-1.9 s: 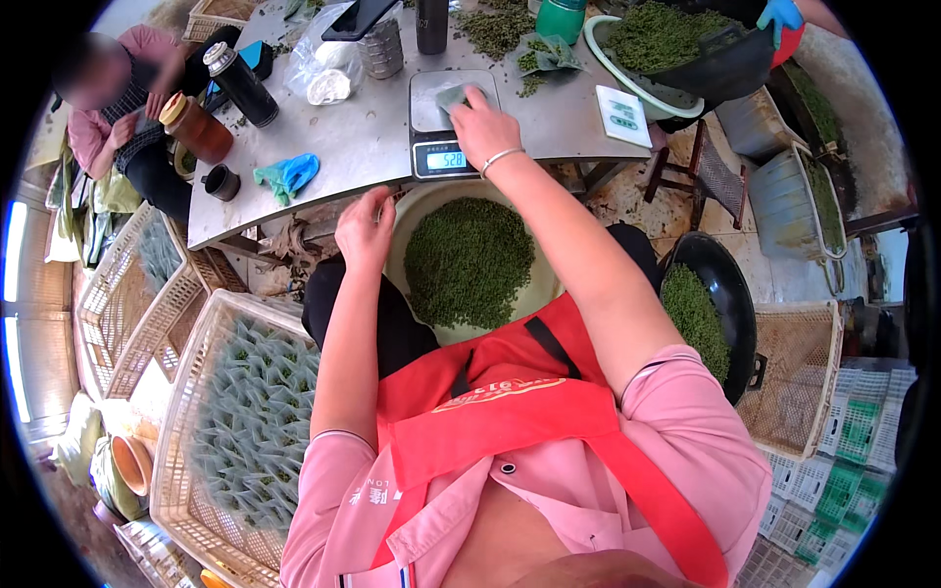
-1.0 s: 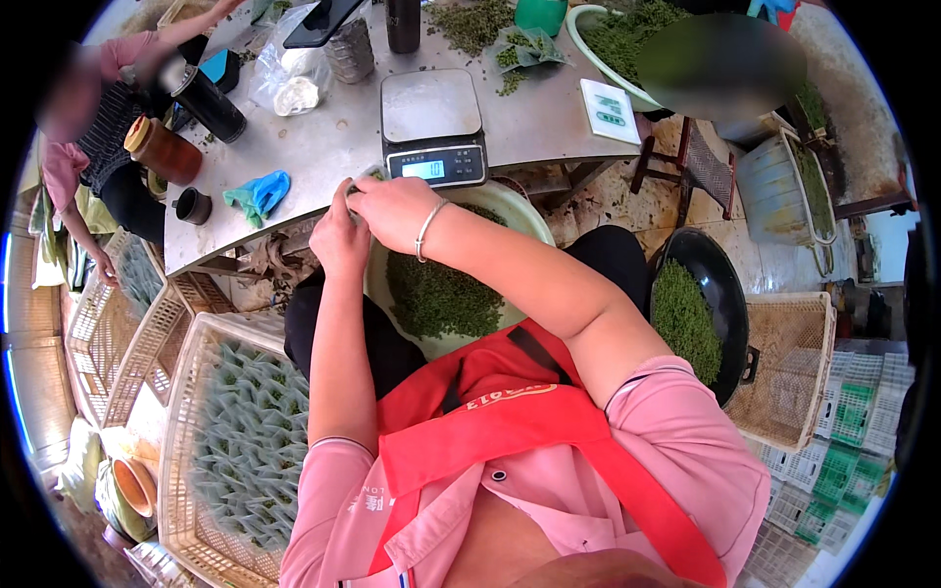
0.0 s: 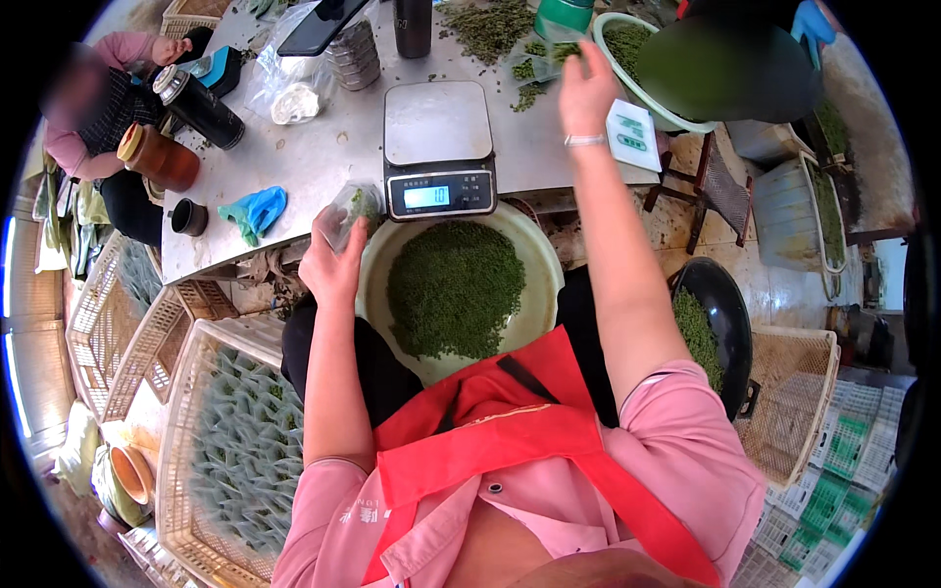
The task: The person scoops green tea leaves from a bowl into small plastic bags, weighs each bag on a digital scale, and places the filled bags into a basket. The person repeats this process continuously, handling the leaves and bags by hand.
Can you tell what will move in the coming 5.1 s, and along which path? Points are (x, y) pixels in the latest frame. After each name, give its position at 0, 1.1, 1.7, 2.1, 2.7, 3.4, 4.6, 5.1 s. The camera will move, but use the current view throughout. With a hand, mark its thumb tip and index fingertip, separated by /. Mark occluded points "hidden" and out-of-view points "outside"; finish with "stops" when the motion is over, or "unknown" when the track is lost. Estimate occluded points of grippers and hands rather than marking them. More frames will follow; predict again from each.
small clear plastic bag of tea leaves: (538, 60) (449, 129) stops
left hand: (354, 219)/(333, 208) (229, 523)/(232, 525) (301, 381)/(286, 369) (405, 305)/(402, 297) (404, 305)/(402, 296) (401, 302)/(396, 290) (433, 304)/(430, 294) (425, 297)/(420, 286)
right hand: (572, 59)/(578, 45) (453, 321)/(444, 311) (467, 331)/(467, 329) (470, 210)/(468, 201) (469, 193)/(469, 174) (495, 271)/(496, 271) (471, 234)/(460, 232) (472, 242)/(464, 238)

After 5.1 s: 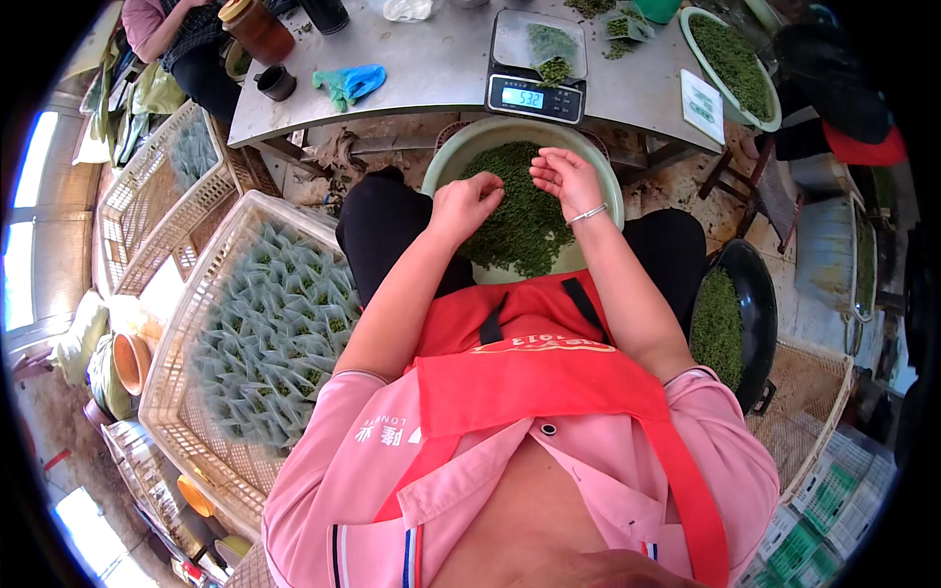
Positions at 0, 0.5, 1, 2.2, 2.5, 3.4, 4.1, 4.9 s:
left hand: (498, 192)/(495, 183) (410, 104)/(413, 103) (470, 135)/(471, 120) (481, 140)/(481, 138) (480, 141)/(480, 139) (485, 149)/(485, 144) (487, 145)/(486, 141) (478, 123)/(470, 110)
right hand: (552, 152)/(544, 149) (556, 110)/(557, 98) (532, 138)/(538, 135) (529, 188)/(526, 182) (533, 258)/(535, 256) (541, 150)/(540, 152) (536, 166)/(538, 165) (536, 62)/(538, 63)

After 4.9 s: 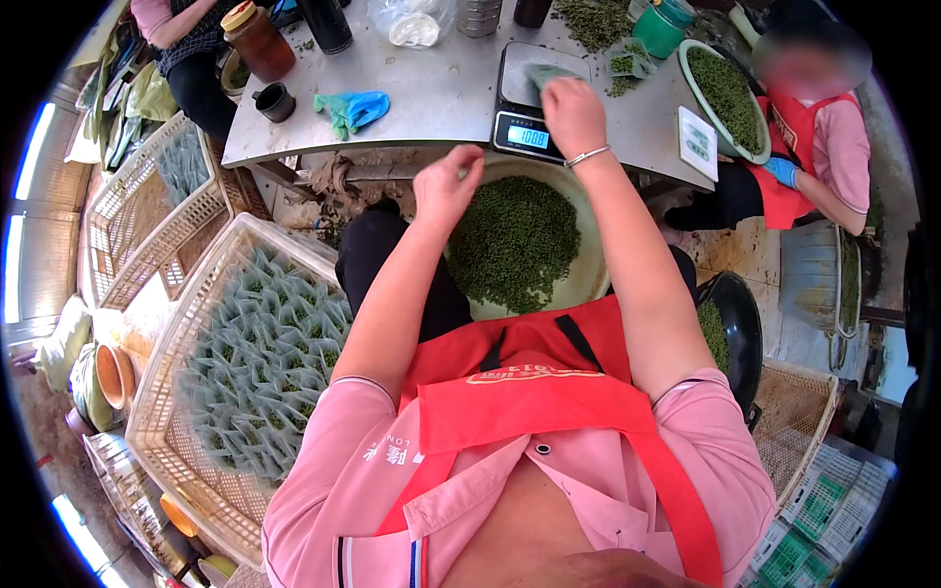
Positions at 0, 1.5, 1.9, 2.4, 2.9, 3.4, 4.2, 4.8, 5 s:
small clear plastic bag of tea leaves: (548, 78) (440, 133) (440, 137) (445, 137) (437, 134) (442, 137) (519, 238) (547, 89) (547, 89)
left hand: (482, 161)/(473, 147) (448, 137)/(421, 125) (444, 132)/(418, 132) (452, 138)/(420, 137) (436, 131)/(424, 133) (441, 133)/(428, 132) (514, 254)/(508, 216) (453, 171)/(457, 165) (474, 180)/(474, 174)
right hand: (543, 101)/(544, 101) (555, 129)/(547, 120) (587, 137)/(592, 134) (588, 151)/(596, 146) (579, 152)/(589, 156) (568, 149)/(580, 158) (537, 216)/(530, 213) (551, 179)/(552, 169) (523, 281)/(536, 275)

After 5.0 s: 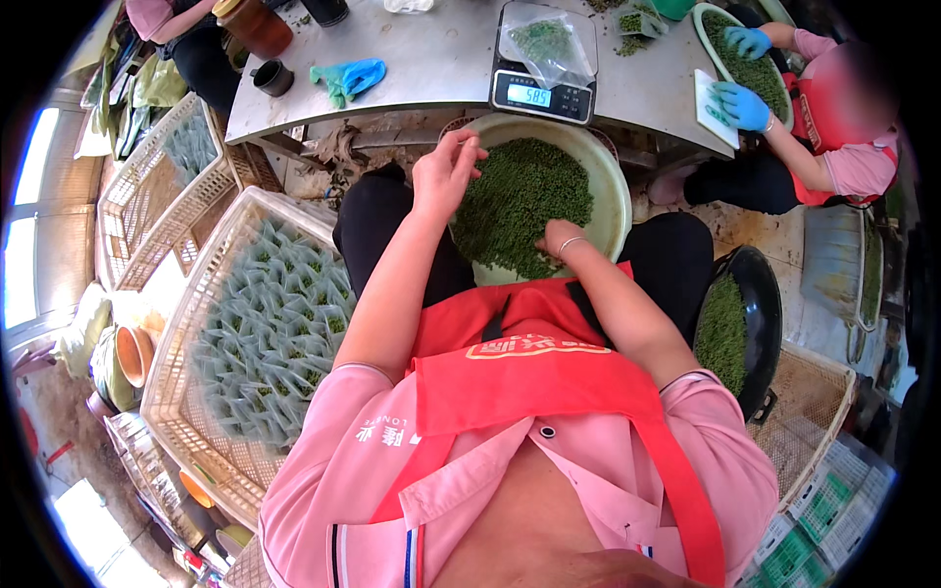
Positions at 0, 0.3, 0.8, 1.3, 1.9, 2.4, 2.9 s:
left hand: (473, 141)/(474, 135) (481, 155)/(479, 152) (558, 143)/(565, 110) (544, 102)/(564, 69) (471, 153)/(469, 139) (449, 126)/(443, 119) (433, 101)/(421, 91)
right hand: (534, 246)/(548, 241) (519, 275)/(521, 267) (547, 209)/(540, 212) (546, 200)/(536, 204) (555, 160)/(549, 163) (537, 192)/(529, 191) (550, 93)/(553, 74)

